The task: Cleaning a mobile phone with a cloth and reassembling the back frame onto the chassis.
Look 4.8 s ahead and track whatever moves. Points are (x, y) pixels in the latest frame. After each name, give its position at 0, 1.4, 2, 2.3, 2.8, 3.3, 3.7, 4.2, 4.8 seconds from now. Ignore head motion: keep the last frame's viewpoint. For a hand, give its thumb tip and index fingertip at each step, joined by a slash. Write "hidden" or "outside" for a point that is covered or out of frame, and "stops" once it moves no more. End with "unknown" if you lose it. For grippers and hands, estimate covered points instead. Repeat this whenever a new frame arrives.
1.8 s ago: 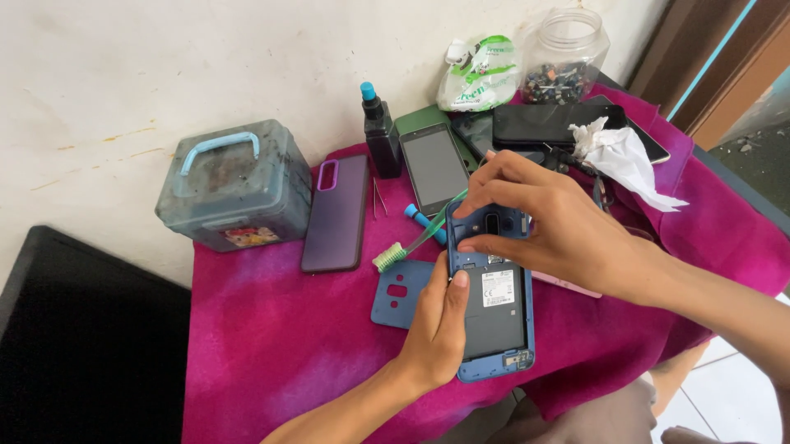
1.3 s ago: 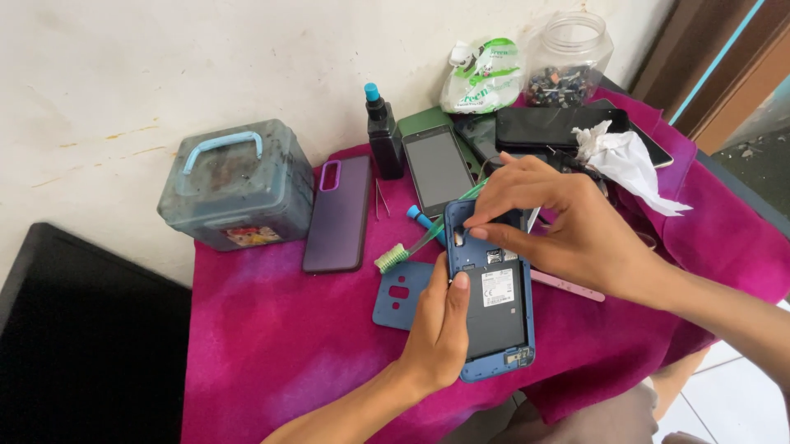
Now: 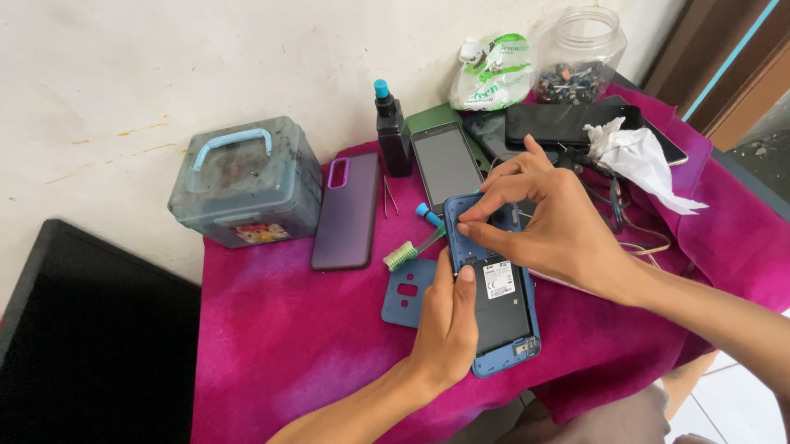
blue phone with open back: (492, 284) (497, 289) (497, 288) (496, 289) (486, 299) (497, 302) stops
left hand: (468, 268)/(483, 245) (471, 270)/(495, 256) (468, 269)/(493, 244) (465, 263)/(485, 245) (443, 249)/(459, 229) (469, 260)/(479, 231) (471, 262)/(482, 234) (474, 263)/(486, 243) (475, 264)/(488, 237)
right hand: (463, 228)/(462, 223) (479, 251)/(468, 228) (482, 239)/(503, 236) (485, 234)/(488, 225) (493, 238)/(475, 223) (488, 276)/(471, 257) (479, 276)/(469, 258) (483, 281)/(466, 252) (486, 270)/(478, 258)

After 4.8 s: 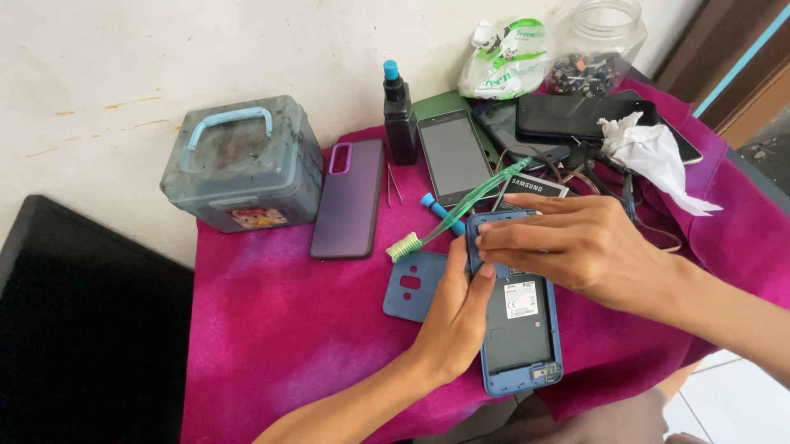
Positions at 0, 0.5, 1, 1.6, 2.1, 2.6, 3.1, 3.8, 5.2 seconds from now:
blue phone with open back: (513, 302) (518, 306) (520, 311) (514, 314) (512, 316) (489, 293) (468, 245) (432, 231) (460, 284)
blue precision screwdriver: (448, 218) (448, 218) (448, 218) (448, 218) (448, 218) (448, 218) (448, 218) (448, 218) (580, 204)
left hand: (490, 260)/(502, 231) (488, 260)/(507, 228) (500, 269)/(506, 231) (496, 265)/(510, 250) (493, 264)/(508, 260) (453, 233)/(472, 219) (445, 218)/(455, 200) (414, 168)/(428, 178) (456, 220)/(479, 230)
right hand: (502, 266)/(493, 254) (499, 260)/(501, 246) (497, 264)/(475, 246) (490, 251)/(473, 252) (489, 252)/(472, 233) (488, 214)/(489, 227) (549, 177)/(528, 173) (541, 202)/(532, 199) (552, 217)/(542, 207)

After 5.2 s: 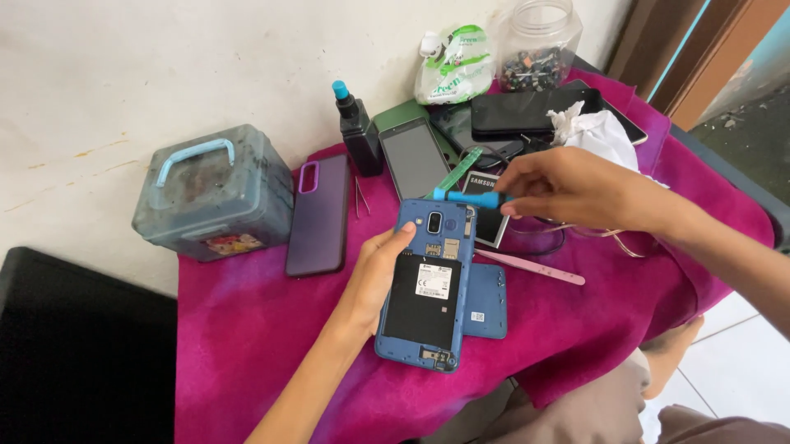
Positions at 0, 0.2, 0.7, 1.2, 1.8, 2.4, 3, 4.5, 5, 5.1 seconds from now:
blue phone with open back: (426, 285) (423, 283) (437, 292) (437, 290) (438, 290) (435, 288) (408, 284) (423, 298) stops
blue precision screwdriver: (484, 200) (545, 177) (555, 188) (549, 203) (547, 199) (547, 197) (550, 197) (551, 196) (552, 208) (551, 209)
left hand: (415, 224)/(439, 231) (410, 223)/(437, 233) (427, 233)/(449, 250) (426, 232)/(444, 256) (436, 225)/(448, 259) (433, 226)/(441, 256) (413, 221)/(418, 245) (438, 239)/(431, 264) stops
right hand: (505, 211)/(497, 203) (542, 215)/(530, 216) (532, 221)/(534, 212) (526, 238)/(526, 228) (526, 234)/(518, 218) (526, 234)/(517, 215) (528, 231)/(519, 213) (528, 229)/(520, 209) (529, 236)/(522, 213) (529, 239)/(521, 216)

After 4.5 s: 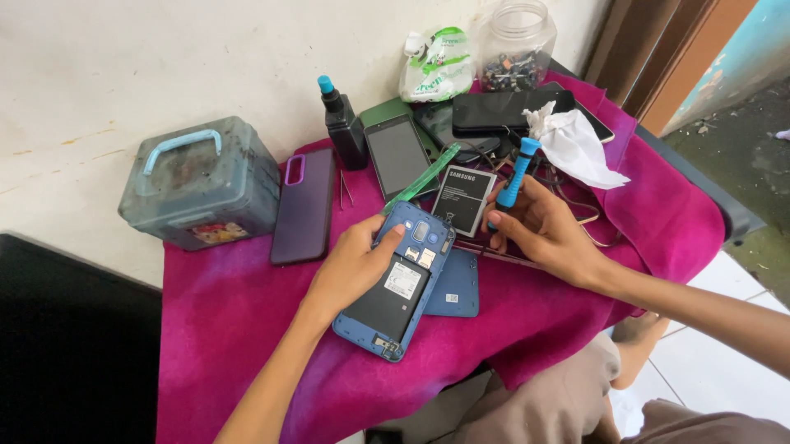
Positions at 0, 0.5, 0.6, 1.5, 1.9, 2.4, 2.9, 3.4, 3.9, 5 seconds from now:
blue phone with open back: (394, 281) (395, 284) (395, 284) (395, 287) (397, 294) (399, 294) (402, 287) (406, 292) (400, 295) (417, 311)
blue precision screwdriver: (512, 185) (512, 193) (511, 194) (508, 208) (507, 203) (513, 198) (514, 196) (500, 257) (487, 267) (467, 224)
left hand: (408, 225)/(403, 249) (405, 229)/(402, 251) (406, 230)/(404, 254) (401, 232)/(391, 234) (407, 246)/(389, 240) (415, 257)/(390, 241) (421, 258)/(400, 234) (424, 257)/(417, 239) (426, 267)/(416, 245) (447, 281)/(442, 248)
right hand: (495, 218)/(488, 199) (495, 223)/(489, 202) (495, 227)/(488, 205) (487, 239)/(481, 217) (492, 232)/(486, 210) (493, 229)/(487, 205) (496, 228)/(488, 206) (498, 271)/(489, 266) (497, 270)/(485, 261) (442, 230)/(434, 218)

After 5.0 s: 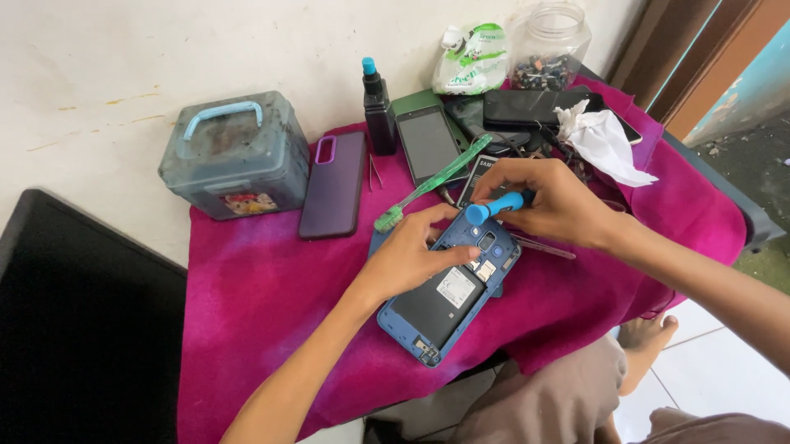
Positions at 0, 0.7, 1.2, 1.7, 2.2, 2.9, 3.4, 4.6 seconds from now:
blue phone with open back: (449, 284) (455, 289) (453, 290) (452, 293) (452, 295) (462, 297) stops
blue precision screwdriver: (504, 205) (511, 249) (513, 256) (512, 262) (516, 264) (515, 174) (517, 165) (487, 231)
left hand: (483, 255)/(475, 227) (482, 260)/(472, 229) (486, 264)/(475, 233) (488, 262)/(472, 232) (489, 264)/(477, 241) (486, 268)/(482, 242) (494, 263)/(487, 239) (484, 250)/(478, 229)
right hand: (478, 209)/(472, 196) (492, 217)/(485, 213) (497, 219)/(483, 217) (493, 232)/(485, 215) (499, 237)/(486, 221) (483, 230)/(485, 220) (490, 225)/(487, 216) (470, 222)/(469, 219)

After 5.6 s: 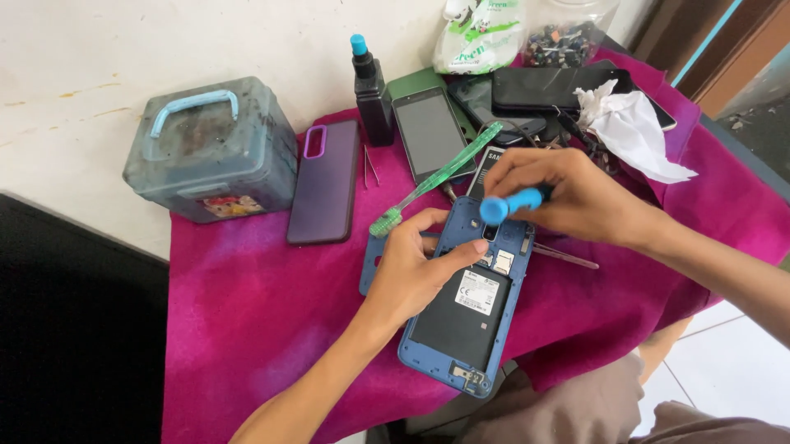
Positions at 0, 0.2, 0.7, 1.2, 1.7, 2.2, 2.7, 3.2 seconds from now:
blue precision screwdriver: (518, 202) (499, 185) (500, 189) (511, 185) (514, 179) (509, 157) (591, 154) (598, 165)
right hand: (491, 217)/(484, 212) (472, 204)/(475, 206) (465, 212)/(467, 212) (467, 211)/(462, 211) (470, 217)/(466, 209) (476, 196)/(469, 189) (542, 177)/(537, 168) (543, 184)/(553, 174)

